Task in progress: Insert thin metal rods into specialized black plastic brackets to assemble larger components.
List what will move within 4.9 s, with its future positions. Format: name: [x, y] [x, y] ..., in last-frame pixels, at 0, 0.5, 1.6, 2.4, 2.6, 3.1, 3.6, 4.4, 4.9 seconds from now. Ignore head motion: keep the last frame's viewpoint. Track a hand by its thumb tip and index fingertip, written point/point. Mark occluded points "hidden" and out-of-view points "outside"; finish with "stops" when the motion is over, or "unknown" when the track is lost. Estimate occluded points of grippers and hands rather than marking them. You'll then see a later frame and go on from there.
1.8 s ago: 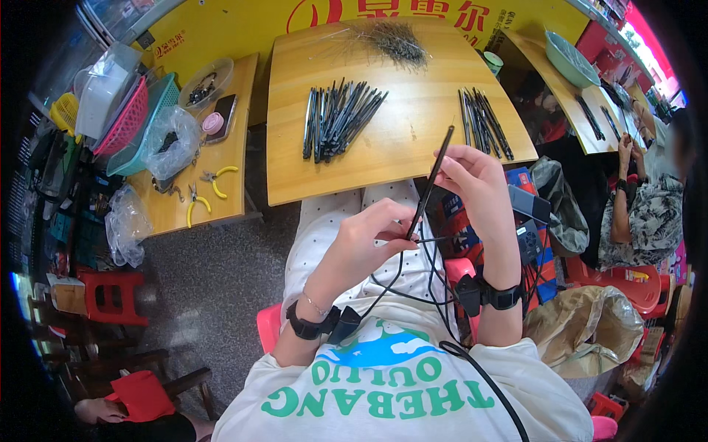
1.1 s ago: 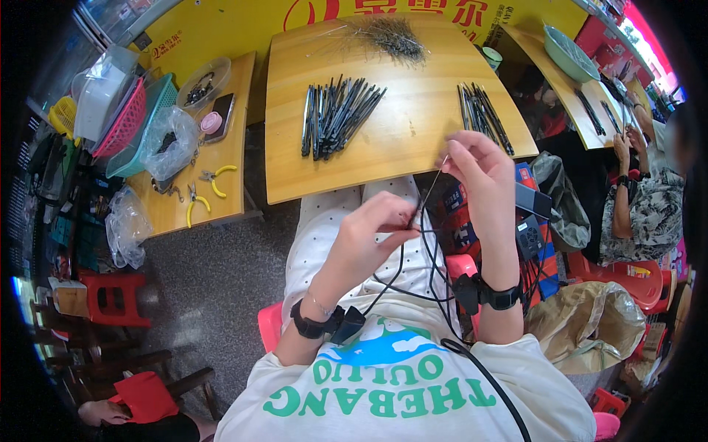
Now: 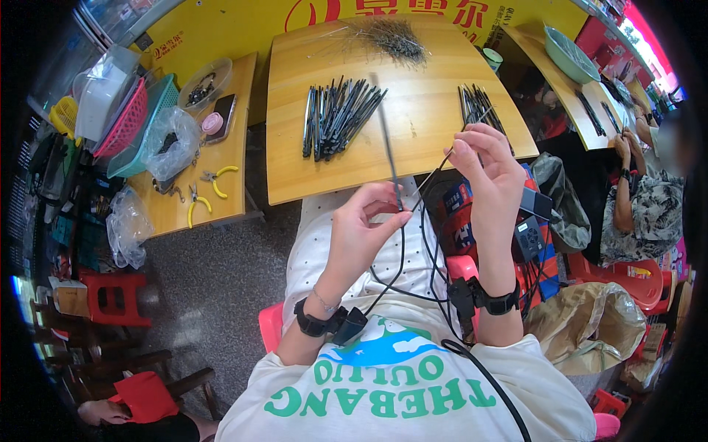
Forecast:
black hinged plastic bracket: [398, 186] [428, 183] [412, 180] [408, 176] [410, 176] [409, 173] [408, 174] [402, 154] [504, 115]
thin metal rod: [467, 133] [439, 145] [429, 149] [437, 136] [436, 140] [434, 144] [431, 144] hidden hidden
left hand: [408, 218]/[398, 193] [418, 234]/[418, 215] [401, 208]/[410, 204] [399, 209]/[405, 202] [399, 208]/[403, 202] [393, 205]/[395, 197] [396, 209]/[397, 202] [395, 204]/[394, 190] [380, 201]/[373, 171]
right hand: [458, 146]/[458, 141] [440, 154]/[435, 147] [432, 155]/[427, 150] [429, 156]/[430, 148] [432, 155]/[434, 149] [411, 175]/[413, 174] [411, 178]/[414, 176] [395, 177]/[398, 178] [506, 119]/[507, 117]

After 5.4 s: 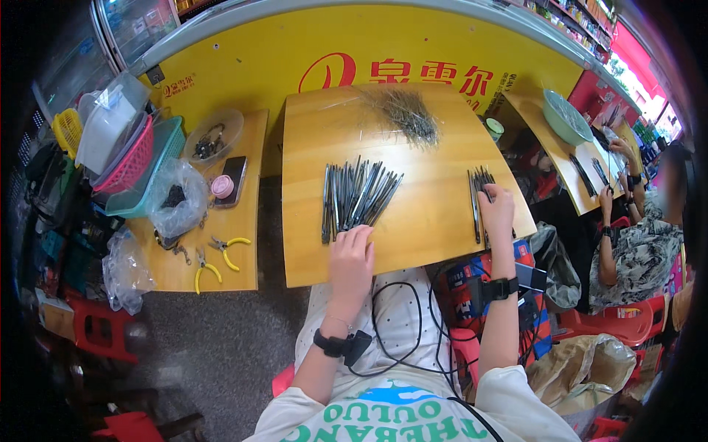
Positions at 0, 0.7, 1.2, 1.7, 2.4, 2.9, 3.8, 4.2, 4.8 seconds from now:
right hand: [482, 194]/[489, 190] [407, 136]/[405, 136] [451, 120]/[450, 117] [446, 102]/[445, 102] [446, 90]/[450, 91] [430, 106]/[431, 109] [426, 135]/[433, 140] [433, 142]/[436, 147] [435, 158]/[436, 160]

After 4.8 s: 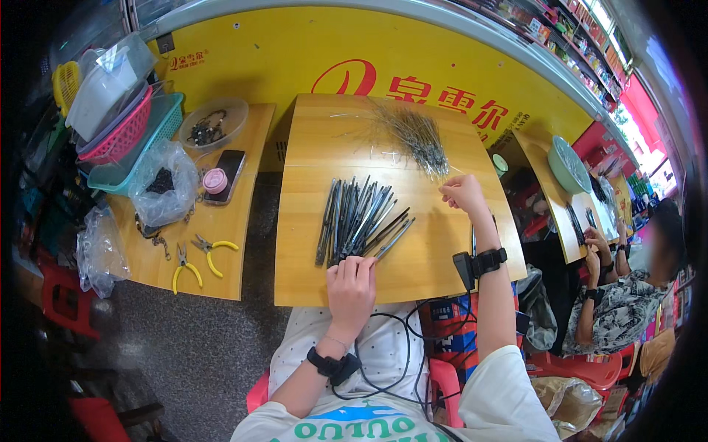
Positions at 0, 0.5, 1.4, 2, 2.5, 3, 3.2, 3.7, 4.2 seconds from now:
black hinged plastic bracket: [393, 241] [392, 241] [392, 240] [392, 240] [392, 241] [393, 241] [393, 241] [395, 244] [377, 246]
thin metal rod: hidden hidden hidden hidden hidden hidden hidden [439, 132] [462, 225]
right hand: [443, 190]/[443, 192] [435, 198]/[436, 200] [434, 186]/[432, 173] [433, 188]/[426, 175] [425, 178]/[424, 168] [437, 152]/[432, 146] [439, 149]/[435, 146] [448, 136]/[454, 131] [477, 232]/[475, 222]

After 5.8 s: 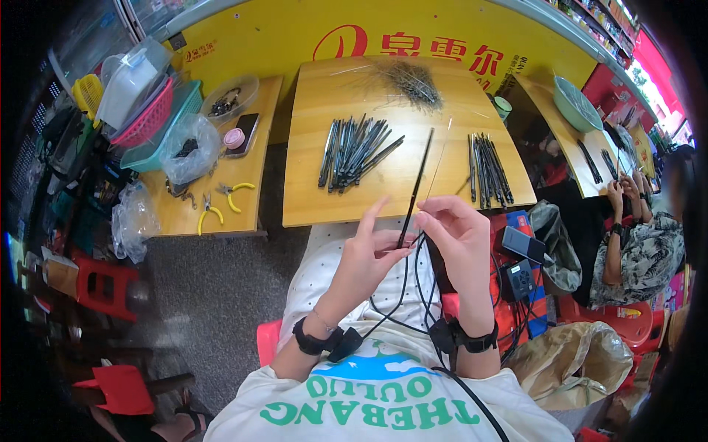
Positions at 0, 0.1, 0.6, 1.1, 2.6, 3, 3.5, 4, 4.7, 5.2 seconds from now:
black hinged plastic bracket: [416, 189] [417, 187] [422, 183] [430, 192] [376, 200] [394, 199] [412, 201] [408, 207] stops
thin metal rod: [438, 164] [438, 163] [445, 165] [436, 169] [467, 185] [464, 172] [429, 170] [426, 176] [435, 188] [433, 198]
left hand: [406, 248]/[406, 224] [404, 248]/[404, 219] [405, 246]/[408, 228] [410, 255]/[412, 243] [389, 229]/[366, 212] [396, 233]/[374, 212] [414, 254]/[412, 230] [405, 240]/[409, 234] [403, 239]/[402, 235] [403, 239]/[402, 235]
right hand: [422, 217]/[422, 208] [424, 214]/[424, 207] [426, 210]/[429, 207] [423, 214]/[424, 207] [423, 205]/[428, 201] [431, 199]/[437, 190] [423, 209]/[427, 197] [416, 214]/[418, 195] [416, 214]/[421, 212] [418, 216]/[421, 212]

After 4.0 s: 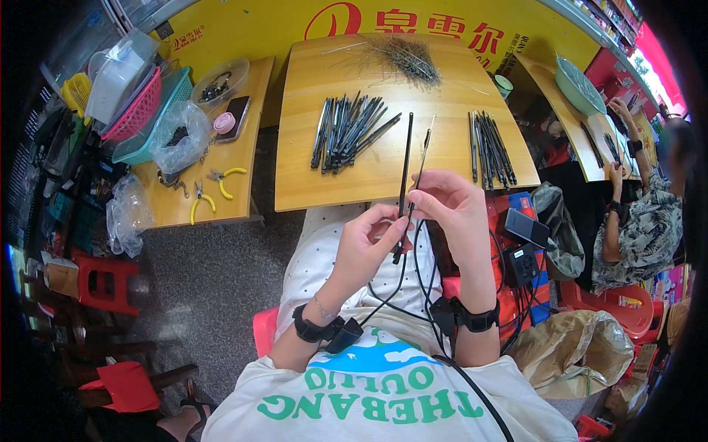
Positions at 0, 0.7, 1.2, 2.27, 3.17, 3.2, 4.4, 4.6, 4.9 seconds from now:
black hinged plastic bracket: [405, 188] [409, 188] [408, 189] [401, 186] [512, 119] [518, 120] hidden hidden hidden
thin metal rod: [424, 155] [434, 167] [432, 178] hidden hidden hidden hidden hidden hidden
left hand: [403, 223]/[406, 217] [400, 222]/[399, 217] [400, 222]/[399, 217] [391, 213]/[397, 216] [395, 223]/[403, 213] [397, 222]/[404, 212] [355, 171]/[355, 159] stops
right hand: [414, 196]/[416, 175] [414, 195]/[420, 193] [416, 198]/[419, 193] [409, 192]/[407, 185] [506, 126]/[501, 127] [517, 124]/[515, 124] [394, 82]/[388, 76] [401, 84]/[398, 83] [390, 83]/[388, 83]

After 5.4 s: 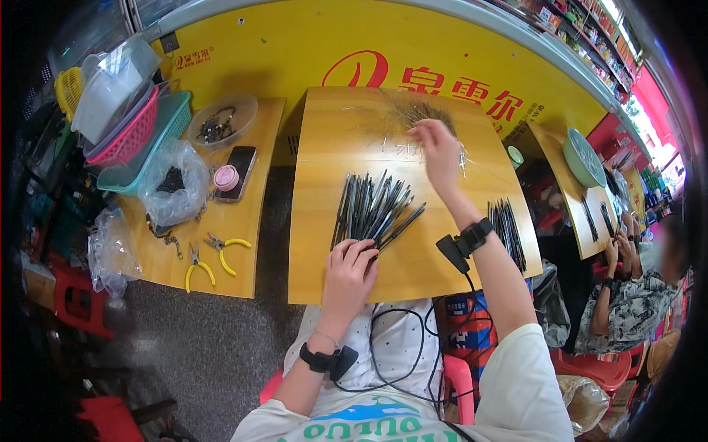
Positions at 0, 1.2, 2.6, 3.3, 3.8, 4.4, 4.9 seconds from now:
black hinged plastic bracket: hidden hidden [424, 291] [425, 301] [461, 301] [468, 308] [473, 308]
thin metal rod: [398, 137] [515, 279] [501, 282] [475, 293] [489, 274] [483, 274] [481, 273]
left hand: [374, 265]/[374, 253] [373, 243]/[369, 239] [413, 336]/[410, 308] [410, 335]/[414, 316] [416, 340]/[422, 326] [420, 341]/[426, 331] unknown
right hand: [416, 131]/[413, 127] [527, 291]/[518, 281] [501, 305]/[494, 290] [470, 319]/[465, 309] [466, 316]/[468, 310] [461, 304]/[459, 302] [461, 299]/[459, 299]

